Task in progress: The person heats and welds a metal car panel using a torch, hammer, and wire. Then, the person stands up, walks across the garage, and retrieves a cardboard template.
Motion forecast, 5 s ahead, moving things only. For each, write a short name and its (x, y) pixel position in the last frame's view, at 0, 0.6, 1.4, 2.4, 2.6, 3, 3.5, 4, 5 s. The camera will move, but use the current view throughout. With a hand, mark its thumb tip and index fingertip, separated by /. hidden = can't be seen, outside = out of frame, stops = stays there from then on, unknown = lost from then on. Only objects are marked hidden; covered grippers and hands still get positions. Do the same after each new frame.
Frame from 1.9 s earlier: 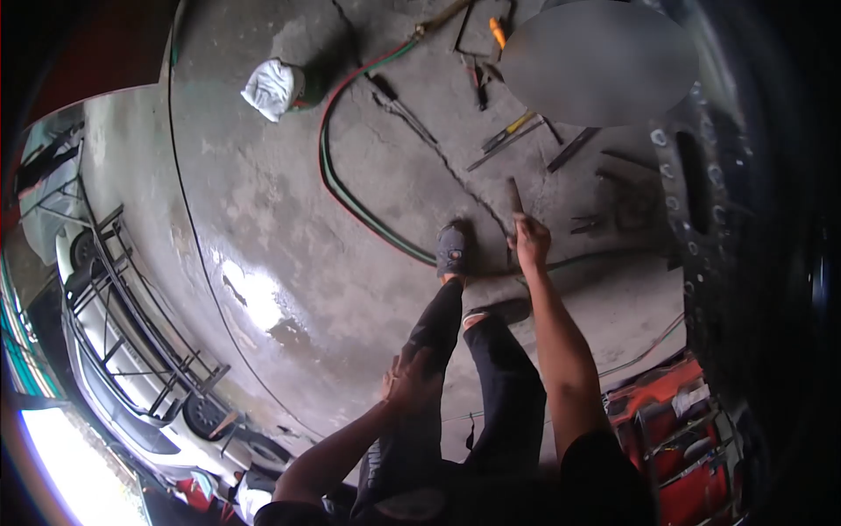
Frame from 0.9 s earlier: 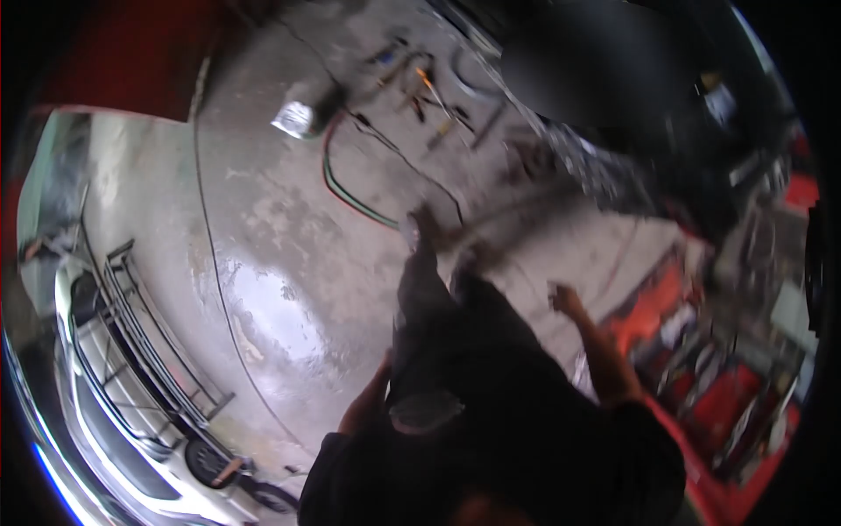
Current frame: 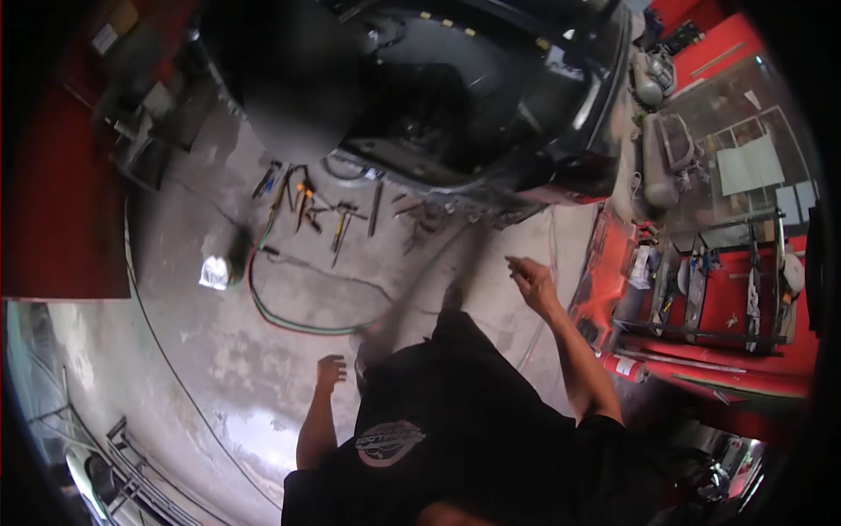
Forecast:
left hand: (338, 361)/(343, 354) (399, 339)/(403, 335) (387, 374)/(389, 370) (419, 326)/(418, 322) (441, 333)/(439, 330) (634, 373)/(646, 346) (713, 402)/(700, 394) outside (517, 425)/(519, 422)
right hand: (521, 273)/(512, 257) (582, 105)/(575, 89) (585, 104)/(576, 92) (591, 113)/(581, 96) (591, 111)/(581, 96) (592, 113)/(583, 99) (585, 109)/(578, 96) (582, 116)/(575, 100) (451, 304)/(446, 297)

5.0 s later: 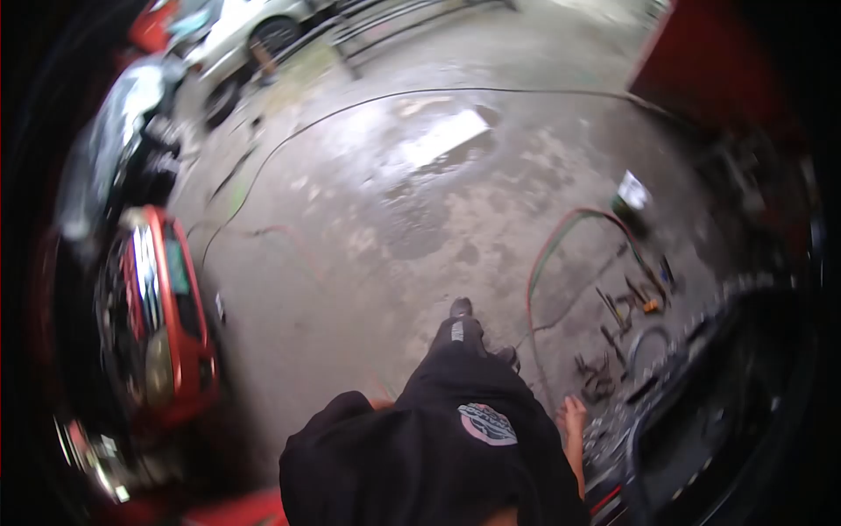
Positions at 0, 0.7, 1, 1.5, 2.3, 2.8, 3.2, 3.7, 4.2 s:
left hand: (391, 389)/(388, 391) (372, 399)/(374, 401) (327, 399)/(330, 402) (338, 423)/(340, 426) (390, 293)/(393, 302) (260, 256)/(270, 263) (225, 211)/(228, 213) (241, 212)/(244, 213) (169, 181)/(171, 182)
right hand: (567, 399)/(568, 395) (514, 341)/(518, 333) (516, 331)/(520, 325) (496, 303)/(503, 305) (421, 157)/(427, 159) (330, 160)/(337, 161) (320, 134)/(327, 135) (227, 126)/(229, 127) (236, 117)/(241, 116)

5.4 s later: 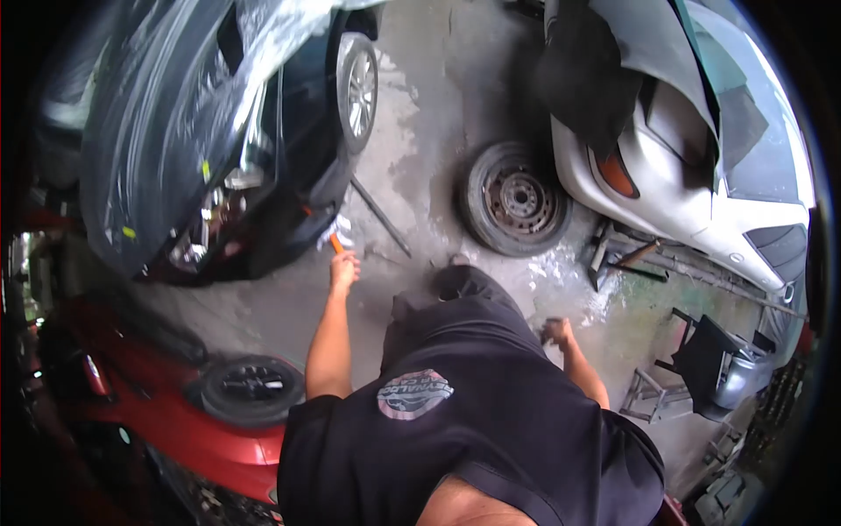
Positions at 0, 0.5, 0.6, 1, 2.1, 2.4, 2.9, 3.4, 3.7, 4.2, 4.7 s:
left hand: (353, 264)/(359, 257) (375, 166)/(376, 170) (374, 126)/(376, 129) (424, 18)/(424, 21) outside outside outside outside outside outside outside
right hand: (544, 329)/(543, 328) (512, 134)/(513, 126) (513, 153)/(514, 151) (517, 75)/(516, 75) outside outside outside outside outside outside outside

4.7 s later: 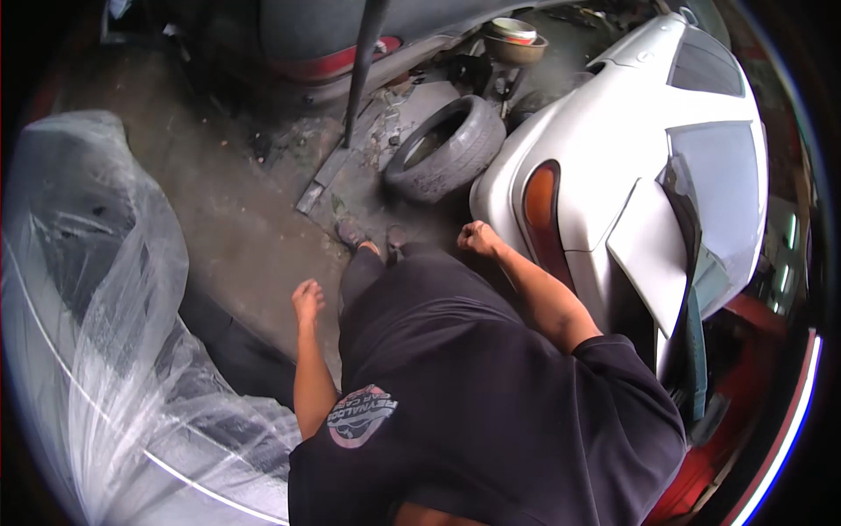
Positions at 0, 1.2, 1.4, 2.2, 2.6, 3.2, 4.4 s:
left hand: (316, 284)/(316, 281) (239, 287)/(240, 286) (182, 263)/(184, 261) (105, 181)/(110, 182) (85, 133)/(88, 135) (72, 100)/(74, 101) unknown
right hand: (469, 241)/(464, 241) (370, 217)/(371, 216) (309, 207)/(313, 208) (122, 100)/(128, 100) (130, 77)/(133, 78) (114, 47)/(115, 51) unknown

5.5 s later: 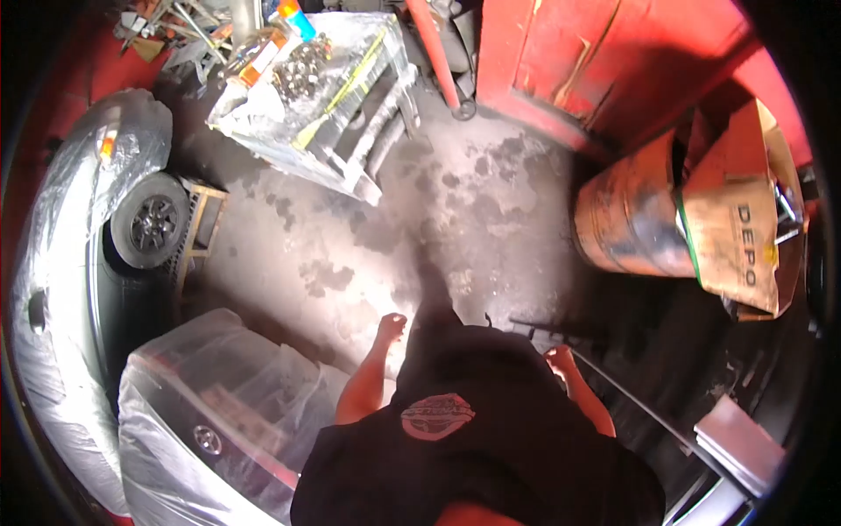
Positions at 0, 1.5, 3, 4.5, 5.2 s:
flat cardboard template: hidden hidden (463, 47) (467, 466) outside
left hand: (405, 320)/(406, 321) (474, 53)/(474, 56) (437, 51)/(440, 58) (514, 318)/(510, 310) (528, 499)/(527, 495)
right hand: (546, 350)/(549, 356) (495, 151)/(501, 152) (523, 118)/(519, 130) (447, 458)/(451, 454) outside

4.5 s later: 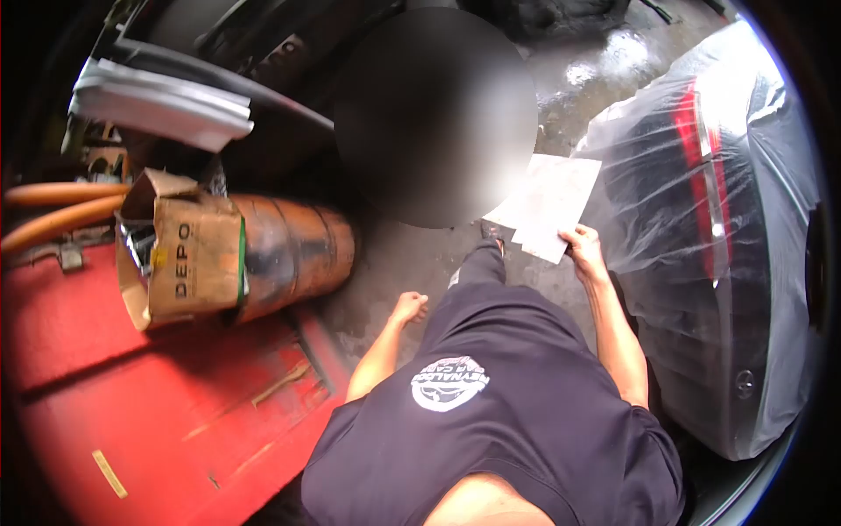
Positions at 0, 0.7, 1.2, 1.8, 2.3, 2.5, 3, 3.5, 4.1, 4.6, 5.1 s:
flat cardboard template: (548, 201) (613, 49) outside outside hidden hidden hidden hidden hidden hidden hidden
left hand: (425, 296)/(425, 303) (509, 66)/(508, 71) (523, 37)/(519, 42) outside outside outside outside unknown
right hand: (560, 233)/(555, 228) (625, 69)/(628, 75) outside/(638, 3) outside/(691, 2) unknown

